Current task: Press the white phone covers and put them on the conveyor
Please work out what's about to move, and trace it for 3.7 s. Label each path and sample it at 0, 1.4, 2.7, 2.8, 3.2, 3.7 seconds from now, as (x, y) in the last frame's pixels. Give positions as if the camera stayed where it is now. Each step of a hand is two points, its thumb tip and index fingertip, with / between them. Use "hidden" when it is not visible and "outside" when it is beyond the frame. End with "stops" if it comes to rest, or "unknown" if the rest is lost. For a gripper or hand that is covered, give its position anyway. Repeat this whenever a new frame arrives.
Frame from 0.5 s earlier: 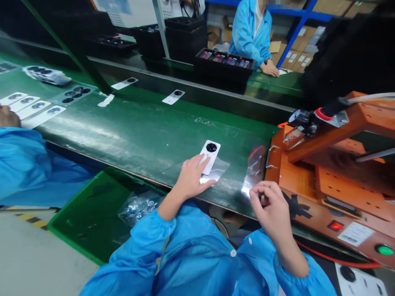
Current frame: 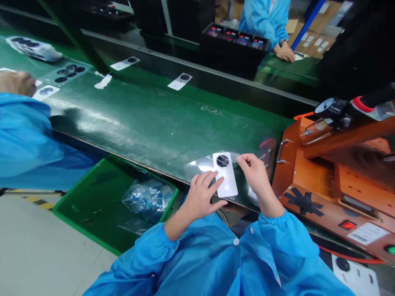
left hand: (227, 203)/(224, 180) (225, 199)/(222, 181) (217, 198)/(219, 178) (219, 199)/(220, 178) (227, 200)/(224, 181) (227, 199)/(224, 181)
right hand: (237, 157)/(238, 163) (227, 159)/(227, 163) (235, 157)/(234, 161) (235, 158)/(234, 161) (236, 157)/(234, 161) (229, 158)/(229, 164)

